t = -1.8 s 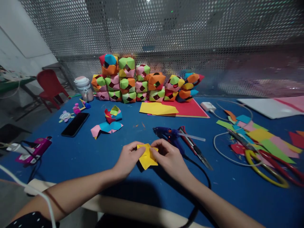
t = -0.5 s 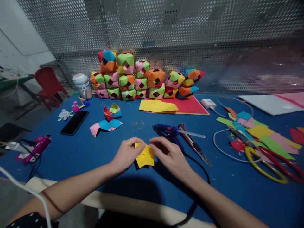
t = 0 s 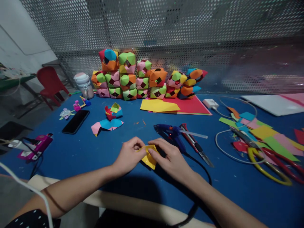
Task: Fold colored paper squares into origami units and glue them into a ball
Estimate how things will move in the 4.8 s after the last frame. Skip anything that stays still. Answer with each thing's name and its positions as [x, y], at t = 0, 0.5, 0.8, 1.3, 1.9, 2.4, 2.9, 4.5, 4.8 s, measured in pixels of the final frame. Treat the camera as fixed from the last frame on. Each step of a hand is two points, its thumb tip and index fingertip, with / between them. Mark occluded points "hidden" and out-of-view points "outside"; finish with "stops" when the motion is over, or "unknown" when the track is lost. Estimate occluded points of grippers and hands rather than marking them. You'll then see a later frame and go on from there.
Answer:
yellow origami unit: [149, 157] [147, 150] [149, 152] [146, 151] [143, 147] [140, 144] stops
blue hot glue gun: [171, 132] [171, 132] [171, 132] [171, 132] [171, 132] [171, 131] [157, 146] stops
left hand: [145, 149]/[144, 150] [142, 148]/[139, 147] [148, 153]/[145, 144] [146, 142]/[150, 144] [142, 139]/[143, 140] [138, 137]/[138, 138] [135, 137]/[138, 139] stops
right hand: [151, 150]/[148, 148] [153, 147]/[150, 148] [154, 145]/[152, 148] [153, 147]/[150, 146] [162, 143]/[161, 147] [167, 135]/[171, 140] [156, 150]/[158, 152] [158, 151]/[161, 155] [159, 151]/[163, 155]

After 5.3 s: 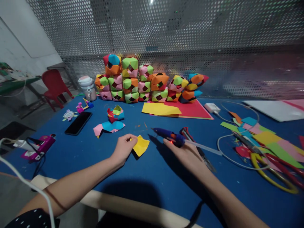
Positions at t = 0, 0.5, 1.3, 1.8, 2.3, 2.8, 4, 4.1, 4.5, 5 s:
yellow origami unit: [141, 146] [142, 148] [148, 159] [149, 162] [149, 168] [149, 152] [149, 157] [149, 154] [151, 152] [148, 150]
left hand: [138, 140]/[139, 141] [140, 141]/[141, 142] [147, 149]/[147, 149] [150, 151]/[150, 152] [147, 158]/[146, 158] [144, 153]/[141, 150] [151, 149]/[150, 149] [149, 147]/[148, 147] [149, 147]/[148, 147] [148, 144]/[147, 147]
right hand: [165, 140]/[165, 144] [176, 145]/[186, 152] [154, 152]/[153, 152] [156, 153]/[152, 154] [152, 155]/[149, 160] [154, 149]/[154, 154] [154, 148]/[151, 152] [158, 143]/[153, 152] [157, 146]/[154, 149] [154, 147]/[153, 153]

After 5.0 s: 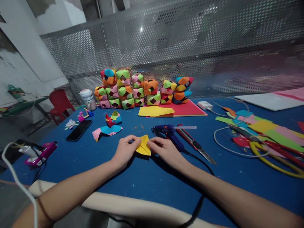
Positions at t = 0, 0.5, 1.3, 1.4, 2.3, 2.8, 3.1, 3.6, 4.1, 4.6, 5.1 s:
yellow origami unit: [143, 146] [143, 143] [141, 143] [142, 146] [146, 148] [143, 146] [144, 137] [139, 149] [142, 151] [142, 147] [143, 143]
pink and blue joined origami units: [101, 132] [101, 132] [101, 132] [101, 132] [101, 132] [101, 131] [110, 138] [120, 145] [124, 144] [123, 140] [127, 141]
left hand: [143, 140]/[143, 144] [141, 140]/[140, 142] [139, 144]/[137, 143] [141, 145]/[138, 144] [104, 127]/[104, 124] [103, 131]/[106, 128] [109, 139]/[115, 132] [117, 151]/[123, 143] [129, 153]/[133, 143] [131, 149]/[128, 136] [116, 133]/[120, 126]
right hand: [148, 142]/[149, 149] [151, 138]/[153, 154] [147, 145]/[145, 149] [148, 145]/[145, 147] [148, 144]/[145, 145] [148, 144]/[144, 142] [152, 141]/[148, 136] [148, 151]/[142, 145] [147, 154]/[135, 146] [146, 150]/[140, 143] [145, 147]/[141, 140]

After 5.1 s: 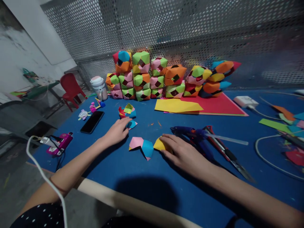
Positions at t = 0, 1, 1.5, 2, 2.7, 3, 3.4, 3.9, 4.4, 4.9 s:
yellow origami unit: [161, 144] [167, 132] [163, 133] [161, 136] [160, 139] [160, 140] [166, 134] [166, 136] [163, 147] [161, 149]
pink and blue joined origami units: [143, 146] [143, 146] [143, 146] [143, 146] [143, 146] [143, 146] [146, 146] [146, 147] [133, 151] [133, 147]
blue origami unit with pink tips: [132, 124] [148, 131] [149, 134] [148, 137] [148, 137] [149, 137] [155, 132] [153, 132] [152, 142] [149, 142]
left hand: [130, 130]/[134, 121] [142, 143]/[148, 129] [144, 146]/[150, 131] [144, 146]/[150, 132] [147, 148]/[152, 135] [148, 147]/[152, 137] [141, 141]/[140, 128] [152, 154]/[147, 138] [133, 162]/[139, 141] [135, 158]/[137, 143]
right hand: [163, 149]/[159, 140] [168, 139]/[165, 125] [165, 139]/[162, 127] [162, 144]/[159, 128] [161, 146]/[156, 132] [160, 147]/[156, 133] [164, 140]/[162, 129] [164, 140]/[162, 131] [168, 147]/[162, 136] [169, 151]/[146, 138]

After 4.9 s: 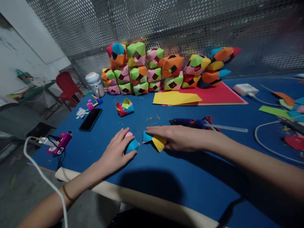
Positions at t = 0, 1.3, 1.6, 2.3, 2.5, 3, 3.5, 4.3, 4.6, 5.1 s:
yellow origami unit: [159, 142] [160, 149] [158, 151] [156, 152] [155, 154] [155, 150] [153, 150] [149, 153] [149, 153] [151, 150]
pink and blue joined origami units: [131, 142] [130, 144] [133, 146] [135, 147] [134, 146] [135, 146] [134, 146] [132, 150] [133, 150] [134, 147]
blue origami unit with pink tips: [148, 136] [154, 132] [153, 136] [152, 137] [151, 138] [152, 136] [150, 135] [149, 137] [149, 137] [151, 136]
left hand: [135, 152]/[135, 137] [127, 161]/[131, 144] [130, 165]/[134, 148] [132, 165]/[137, 147] [131, 164]/[135, 145] [132, 162]/[136, 144] [133, 161]/[137, 140] [126, 150]/[134, 134] [129, 145]/[136, 132] [134, 142]/[140, 132]
right hand: [167, 143]/[144, 132] [159, 156]/[153, 123] [158, 158]/[153, 127] [156, 158]/[152, 129] [155, 162]/[149, 132] [153, 156]/[150, 130] [152, 156]/[148, 131] [155, 162]/[147, 132] [155, 163]/[147, 135] [156, 160]/[149, 133]

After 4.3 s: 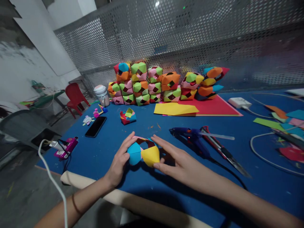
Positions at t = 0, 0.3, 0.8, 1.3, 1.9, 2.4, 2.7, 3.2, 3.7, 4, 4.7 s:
yellow origami unit: [151, 156] [151, 157] [152, 154] [152, 154] [151, 157] [151, 159] [151, 159] [150, 164] [150, 165] [149, 164] [152, 155]
left hand: [130, 153]/[137, 139] [133, 149]/[138, 137] [137, 146]/[143, 138] [138, 145]/[143, 136] [136, 145]/[143, 138] [141, 148]/[145, 136] [139, 146]/[145, 137] [138, 156]/[143, 143] [138, 156]/[141, 141] [138, 149]/[145, 142] [144, 159]/[147, 143]
right hand: [155, 165]/[149, 138] [156, 166]/[149, 140] [157, 163]/[150, 139] [156, 163]/[150, 139] [156, 167]/[150, 141] [156, 168]/[149, 142] [156, 168]/[149, 140] [157, 175]/[151, 144] [154, 174]/[154, 139] [154, 173]/[152, 140] [156, 162]/[152, 140]

